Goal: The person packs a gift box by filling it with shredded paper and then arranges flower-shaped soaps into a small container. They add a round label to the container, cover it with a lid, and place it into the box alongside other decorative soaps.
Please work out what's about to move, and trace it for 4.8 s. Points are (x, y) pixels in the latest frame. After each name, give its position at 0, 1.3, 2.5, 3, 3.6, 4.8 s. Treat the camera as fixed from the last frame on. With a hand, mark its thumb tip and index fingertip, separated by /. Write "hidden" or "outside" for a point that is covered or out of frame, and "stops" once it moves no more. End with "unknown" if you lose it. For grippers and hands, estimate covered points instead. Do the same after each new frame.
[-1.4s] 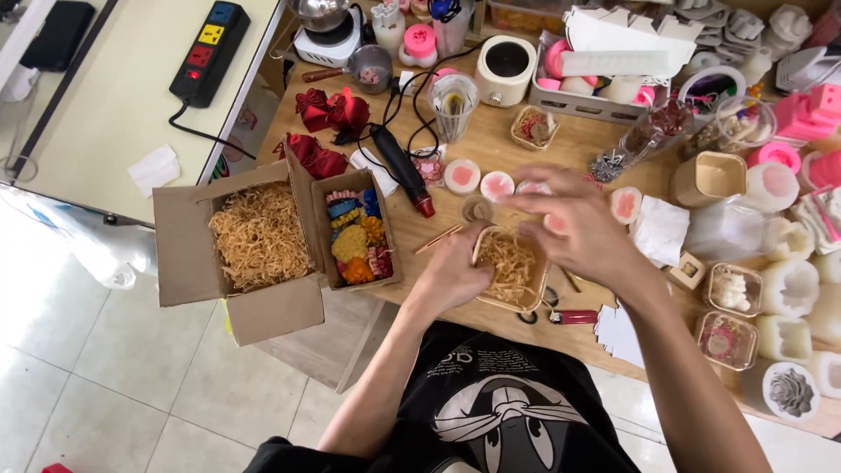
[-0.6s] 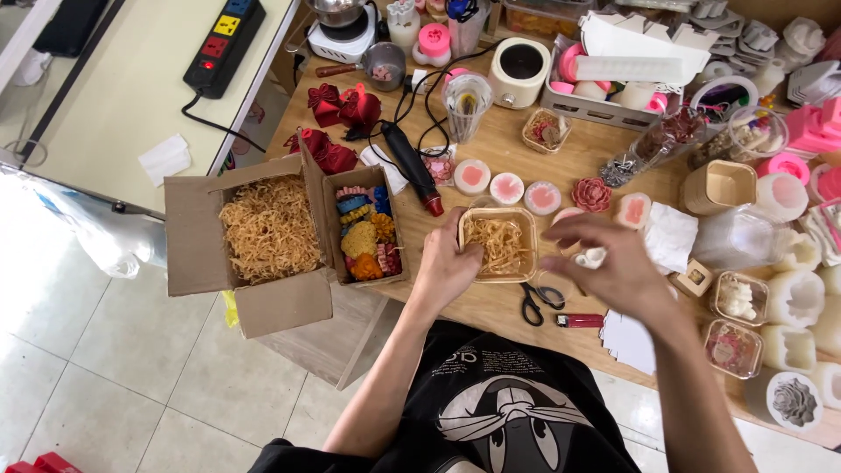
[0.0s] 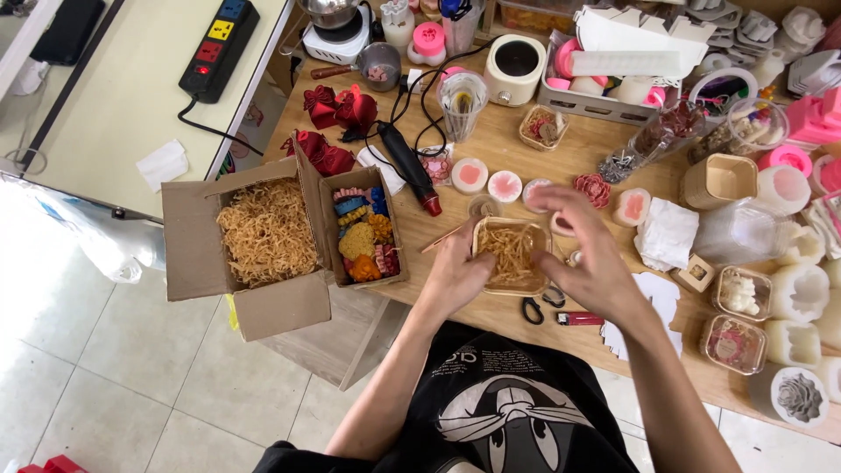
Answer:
small kraft paper container with shredded paper: (510, 255) (517, 245) (528, 253) (526, 252) (486, 247) (394, 266)
left hand: (486, 257)/(484, 214) (505, 237)/(505, 215) (503, 254)/(504, 216) (510, 264)/(502, 221) (465, 248)/(443, 217) (297, 272)/(292, 270)
right hand: (536, 254)/(529, 207) (543, 296)/(541, 277) (535, 243)/(547, 201) (533, 239)/(540, 208) (518, 246)/(519, 246) (337, 202)/(342, 192)

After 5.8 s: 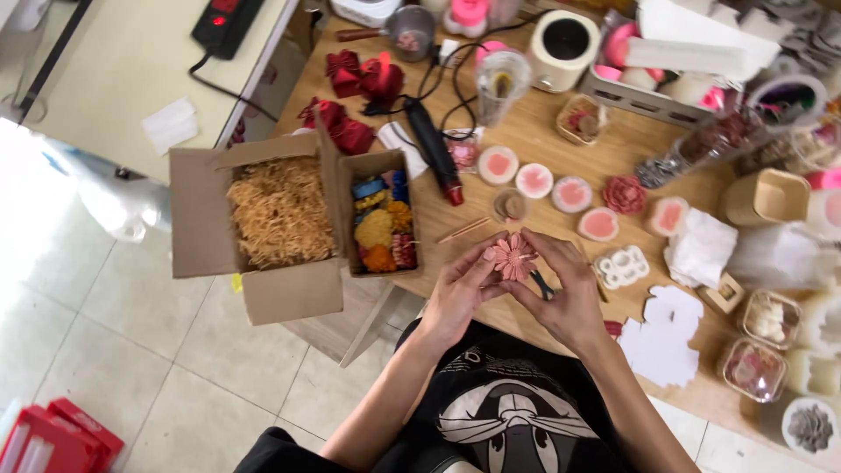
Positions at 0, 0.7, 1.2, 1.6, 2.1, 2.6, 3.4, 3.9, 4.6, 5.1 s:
small kraft paper container with shredded paper: hidden (517, 267) (559, 269) (555, 269) (551, 271) (504, 273) (499, 246) (555, 270) (581, 263) (686, 210)
pink daisy-shaped soap: (513, 256) (592, 278) (563, 264) (551, 266) (547, 265) (502, 272) (498, 247) (540, 270) (570, 262) (667, 215)
round kraft label: hidden hidden hidden hidden hidden hidden (519, 204) (550, 266) (572, 261) (667, 215)
left hand: (485, 254)/(502, 240) (490, 266)/(484, 272) (525, 261)/(527, 271) (525, 260)/(519, 276) (519, 262)/(507, 282) (479, 265)/(467, 257) (470, 240)/(464, 231) (519, 253)/(509, 243) (543, 246)/(538, 240) (644, 190)/(632, 188)
right hand: (509, 287)/(529, 229) (581, 301)/(618, 256) (549, 293)/(573, 241) (554, 289)/(566, 241) (543, 292)/(560, 244) (557, 214)/(559, 204) (537, 195)/(532, 189) (557, 272)/(565, 252) (738, 242)/(738, 238) (827, 157)/outside

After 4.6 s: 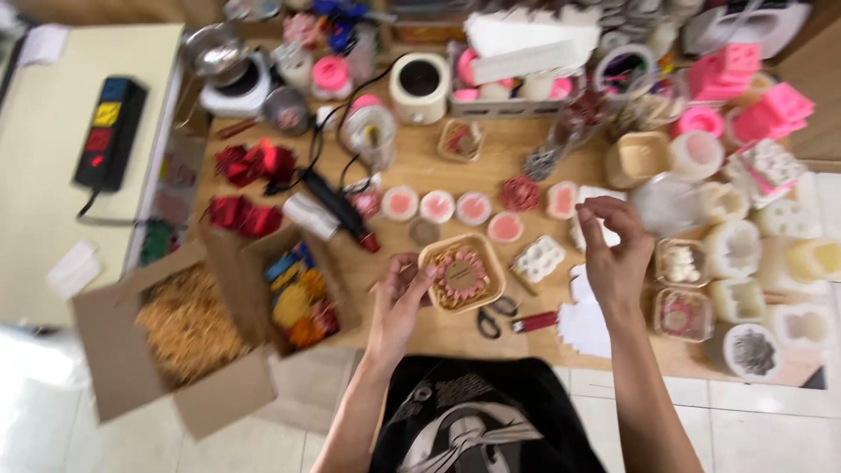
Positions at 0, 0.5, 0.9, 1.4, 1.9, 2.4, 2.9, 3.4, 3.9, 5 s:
small kraft paper container with shredded paper: (461, 273) (529, 205) (545, 199) (539, 202) (532, 209) (498, 256) (488, 293) (484, 294) (486, 290) (457, 281)
pink daisy-shaped soap: (460, 273) (529, 205) (544, 199) (538, 202) (530, 210) (494, 259) (487, 294) (479, 299) (481, 293) (456, 284)
round kraft label: (461, 272) (529, 205) (544, 199) (538, 200) (530, 209) (495, 256) (488, 292) (481, 294) (483, 289) (456, 282)
small cream dried flower sprig: hidden hidden hidden (662, 86) (619, 130) (521, 230) (466, 245) (457, 263) (507, 246) hidden
left hand: (429, 268)/(429, 263) (500, 192)/(495, 191) (518, 183)/(512, 183) (512, 188)/(506, 187) (501, 198)/(495, 194) (463, 247)/(456, 238) (446, 268)/(454, 257) (437, 272)/(449, 259) (440, 273)/(449, 261) (409, 272)/(423, 254)
right hand: (582, 212)/(583, 209) (659, 110)/(667, 100) (656, 103)/(658, 98) (681, 85)/(685, 83) (639, 129)/(638, 135) (538, 225)/(543, 224) (483, 249)/(484, 243) (473, 268)/(473, 253) (515, 261)/(520, 248) (636, 226)/(627, 206)

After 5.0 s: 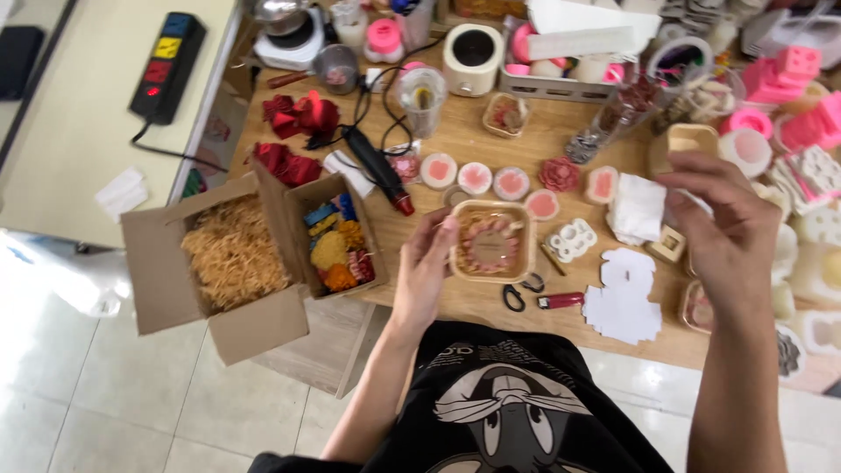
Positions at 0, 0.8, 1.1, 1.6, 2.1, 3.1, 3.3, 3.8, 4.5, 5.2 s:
small kraft paper container with shredded paper: (491, 242) (560, 248) (566, 248) (536, 248) (550, 259) (554, 264) (563, 266) (562, 268) (563, 274) (568, 279)
pink daisy-shaped soap: (490, 244) (559, 248) (566, 250) (536, 248) (550, 260) (554, 265) (562, 267) (561, 270) (562, 278) (566, 284)
round kraft label: (490, 243) (560, 248) (566, 250) (537, 248) (550, 259) (556, 263) (562, 266) (561, 269) (563, 275) (566, 281)
clear plastic lid: hidden (704, 208) (726, 204) (632, 243) (559, 253) (556, 260) (565, 263) (563, 265) (563, 271) (568, 276)
left hand: (447, 225)/(460, 214) (528, 224)/(539, 228) (533, 223)/(545, 229) (495, 228)/(536, 230) (506, 232)/(541, 231) (506, 245)/(550, 237) (510, 240)/(556, 236) (511, 245)/(561, 239) (519, 246)/(569, 248) (522, 241)/(568, 239)
right hand: (680, 206)/(674, 185) (699, 234)/(695, 225) (758, 214)/(756, 206) (659, 247)/(676, 214) (597, 224)/(597, 219) (547, 327)/(577, 217) (541, 314)/(577, 217) (536, 311)/(565, 215) (535, 333)/(563, 228) (537, 331)/(570, 224)

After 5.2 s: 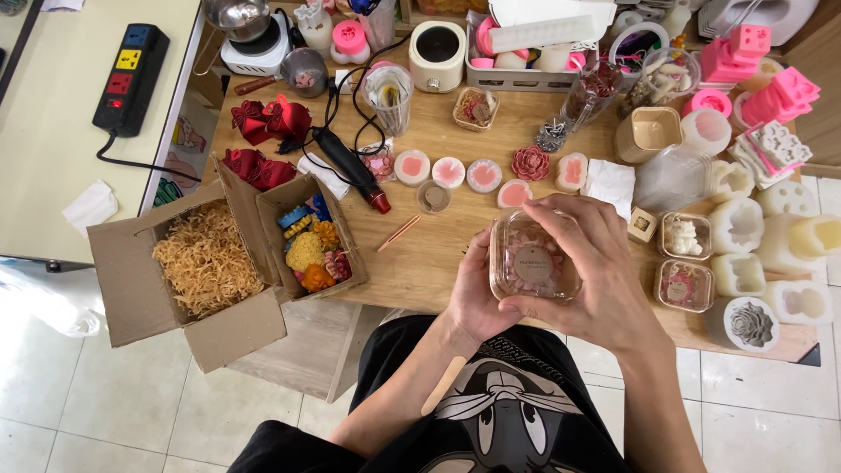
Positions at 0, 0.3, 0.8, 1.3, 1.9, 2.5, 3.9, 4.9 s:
small kraft paper container with shredded paper: (534, 260) (535, 256) (538, 259) (516, 246) (513, 242) (519, 249) (535, 256) (542, 244)
pink daisy-shaped soap: (532, 265) (534, 261) (535, 262) (516, 250) (514, 245) (518, 251) (535, 259) (540, 248)
round kraft label: (532, 263) (534, 258) (536, 261) (517, 248) (514, 243) (518, 249) (535, 258) (542, 246)
clear plastic lid: (534, 258) (536, 253) (538, 256) (516, 243) (513, 239) (519, 247) (536, 254) (542, 241)
left hand: (491, 227)/(534, 222) (488, 222)/(538, 222) (504, 237)/(545, 233) (475, 232)/(530, 217) (475, 231)/(524, 214) (453, 219)/(527, 220) (489, 229)/(536, 225) (485, 265)/(541, 228)
right hand: (504, 312)/(528, 205) (506, 307)/(529, 205) (523, 305)/(544, 206) (580, 268)/(567, 271) (572, 260)/(561, 263) (547, 286)/(588, 199) (525, 303)/(537, 201) (528, 293)/(545, 190)

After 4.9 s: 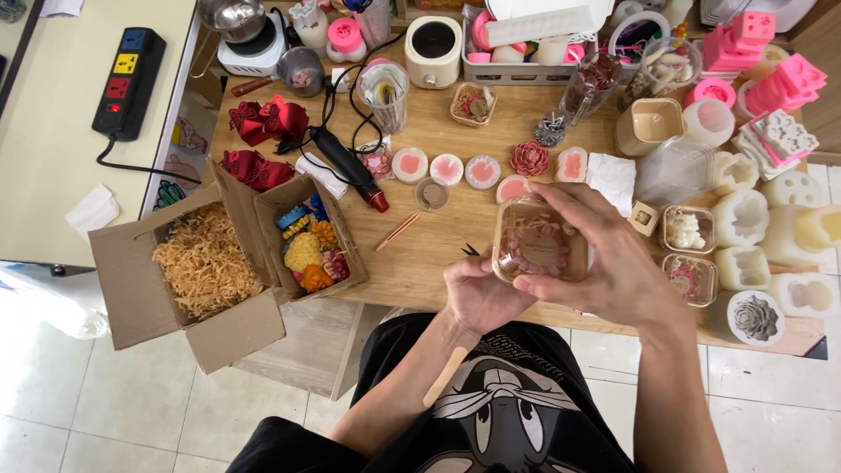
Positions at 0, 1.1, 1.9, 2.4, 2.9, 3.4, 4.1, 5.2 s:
small kraft paper container with shredded paper: (540, 243) (527, 250) (535, 256) (509, 234) (511, 233) (495, 190) (510, 82) (483, 91)
pink daisy-shaped soap: (539, 247) (527, 252) (535, 257) (509, 236) (510, 235) (494, 191) (510, 84) (483, 91)
round kraft label: (540, 246) (527, 250) (535, 256) (509, 235) (510, 233) (494, 190) (510, 82) (483, 91)
small cream dried flower sprig: hidden hidden (559, 238) (530, 210) hidden hidden hidden hidden
clear plastic lid: (540, 240) (527, 248) (535, 255) (509, 231) (511, 231) (495, 187) (510, 81) (482, 90)
left hand: (483, 266)/(539, 227) (489, 228)/(535, 221) (509, 245)/(543, 230) (475, 224)/(512, 205) (442, 211)/(511, 206) (441, 174)/(502, 178) (477, 126)/(453, 87) (411, 212)/(406, 207)
right hand: (527, 294)/(542, 188) (513, 292)/(534, 201) (580, 219)/(569, 207) (557, 247)/(547, 256) (511, 281)/(534, 179) (501, 238)/(512, 147) (515, 118)/(519, 65) (461, 174)/(470, 183)

